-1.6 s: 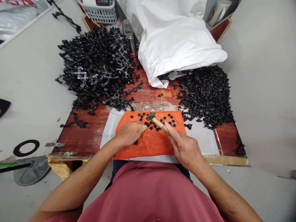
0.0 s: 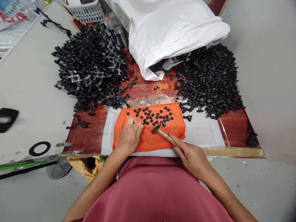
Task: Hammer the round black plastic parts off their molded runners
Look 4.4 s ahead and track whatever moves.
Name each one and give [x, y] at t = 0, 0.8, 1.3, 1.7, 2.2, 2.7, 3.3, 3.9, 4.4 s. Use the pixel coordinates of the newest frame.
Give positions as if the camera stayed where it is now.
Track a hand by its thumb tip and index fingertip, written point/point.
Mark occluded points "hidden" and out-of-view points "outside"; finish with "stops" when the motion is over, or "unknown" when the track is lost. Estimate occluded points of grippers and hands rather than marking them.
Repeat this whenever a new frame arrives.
small hammer with wooden handle and green head: [168, 138] [168, 132] [163, 127] [167, 122] [161, 123] [159, 126] [171, 131] [172, 132] [162, 124]
black plastic runner with round parts: [138, 126] [141, 126] [140, 127] [140, 131] [140, 130] [132, 128] [140, 126] stops
left hand: [142, 125]/[141, 132] [144, 125]/[143, 132] [144, 126]/[143, 131] [144, 131]/[144, 126] [131, 130]/[125, 118] [130, 124]/[132, 125] [138, 120]/[138, 125] [140, 120]/[138, 125] [140, 122]/[140, 121]
right hand: [176, 147]/[169, 134] [178, 143]/[171, 129] [174, 138]/[165, 123] [167, 133]/[162, 126] [150, 135]/[155, 135] [156, 139]/[154, 135] [170, 141]/[168, 136] [170, 141]/[168, 136] [170, 134]/[163, 121]

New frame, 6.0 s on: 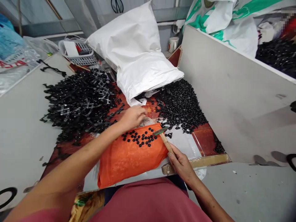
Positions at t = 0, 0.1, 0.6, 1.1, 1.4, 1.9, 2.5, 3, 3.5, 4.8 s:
small hammer with wooden handle and green head: [167, 145] [167, 145] [169, 145] [170, 148] [147, 157] [148, 157] [130, 136] [124, 137] [132, 136] [135, 134]
black plastic runner with round parts: hidden hidden [158, 99] [97, 143] [108, 143] [110, 143] stops
left hand: [144, 114]/[146, 115] [159, 112]/[163, 111] [157, 106]/[162, 101] [99, 139]/[97, 148] [107, 141]/[106, 149] [110, 140]/[109, 147] [111, 141]/[112, 147] [111, 141]/[111, 148] [109, 141]/[108, 148] [111, 140]/[108, 148]
right hand: [170, 152]/[166, 142] [170, 153]/[165, 142] [170, 153]/[164, 143] [169, 156]/[167, 145] [149, 165]/[146, 155] [148, 165]/[145, 156] [137, 142]/[131, 132] [132, 141]/[125, 131] [139, 141]/[133, 131] [142, 139]/[135, 129]

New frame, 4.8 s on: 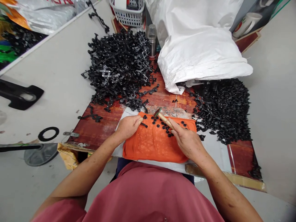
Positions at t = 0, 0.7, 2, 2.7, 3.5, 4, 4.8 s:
small hammer with wooden handle and green head: [168, 123] [157, 119] [174, 116] [183, 127] [172, 124] [164, 122] [164, 121]
black plastic runner with round parts: [142, 121] [141, 122] [139, 120] [146, 117] [147, 118] [147, 117] [142, 121]
left hand: [142, 120]/[137, 126] [142, 120]/[137, 126] [143, 120]/[147, 117] [148, 118]/[145, 120] [149, 118]/[145, 120] [149, 118]/[145, 120] [141, 127]/[148, 125]
right hand: [175, 131]/[169, 118] [166, 128]/[159, 115] [179, 125]/[175, 111] [189, 137]/[184, 123] [179, 133]/[174, 119] [171, 131]/[166, 117] [170, 128]/[166, 115]

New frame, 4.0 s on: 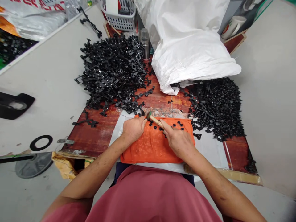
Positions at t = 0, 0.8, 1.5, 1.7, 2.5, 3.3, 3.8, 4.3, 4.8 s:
small hammer with wooden handle and green head: [160, 124] [160, 122] [159, 121] [165, 117] [162, 126] [170, 128] [173, 153] [174, 143] [166, 127]
black plastic runner with round parts: [143, 119] [138, 124] [139, 122] [137, 121] [148, 141] [140, 132] [145, 128] stops
left hand: [145, 120]/[142, 123] [137, 130]/[144, 127] [138, 129]/[144, 127] [139, 126]/[138, 127] [149, 137]/[155, 125] [142, 124]/[143, 126] [145, 121]/[146, 122] stops
right hand: [167, 132]/[162, 119] [167, 129]/[162, 117] [166, 128]/[160, 116] [171, 126]/[166, 113] [154, 133]/[155, 132] [168, 138]/[166, 137] [180, 162]/[174, 153] [183, 154]/[175, 140] [172, 138]/[167, 124]

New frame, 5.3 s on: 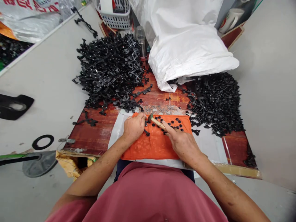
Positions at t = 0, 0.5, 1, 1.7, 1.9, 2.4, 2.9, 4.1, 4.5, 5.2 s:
small hammer with wooden handle and green head: [161, 126] [167, 121] [172, 130] [172, 131] [171, 131] [170, 130] [169, 131] [160, 127] [161, 124] [165, 129]
right hand: [172, 135]/[163, 122] [174, 133]/[169, 117] [179, 141]/[173, 126] [178, 140]/[173, 127] [177, 140]/[172, 127] [176, 140]/[171, 127] [176, 140]/[171, 127] [172, 136]/[163, 123] [173, 136]/[163, 121] [174, 140]/[167, 125]

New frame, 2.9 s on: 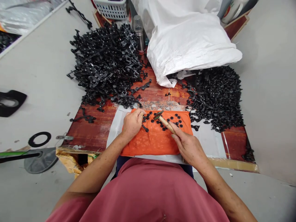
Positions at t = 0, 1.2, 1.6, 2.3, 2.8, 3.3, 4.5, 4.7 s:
small hammer with wooden handle and green head: [168, 126] [159, 123] [160, 120] [164, 125] [156, 126] [195, 135] stops
black plastic runner with round parts: hidden hidden hidden hidden hidden hidden [144, 109] [141, 118]
left hand: [141, 113]/[144, 114] [141, 114]/[144, 115] [141, 114]/[144, 115] [139, 116]/[142, 118] [139, 118]/[142, 120] [126, 51]/[123, 44] [148, 105]/[144, 113] [142, 116]/[139, 123]
right hand: [175, 135]/[170, 123] [171, 132]/[162, 119] [172, 131]/[162, 117] [173, 135]/[166, 121] [167, 138]/[161, 123] [200, 145]/[196, 132] [200, 142]/[195, 132] [198, 141]/[194, 132]

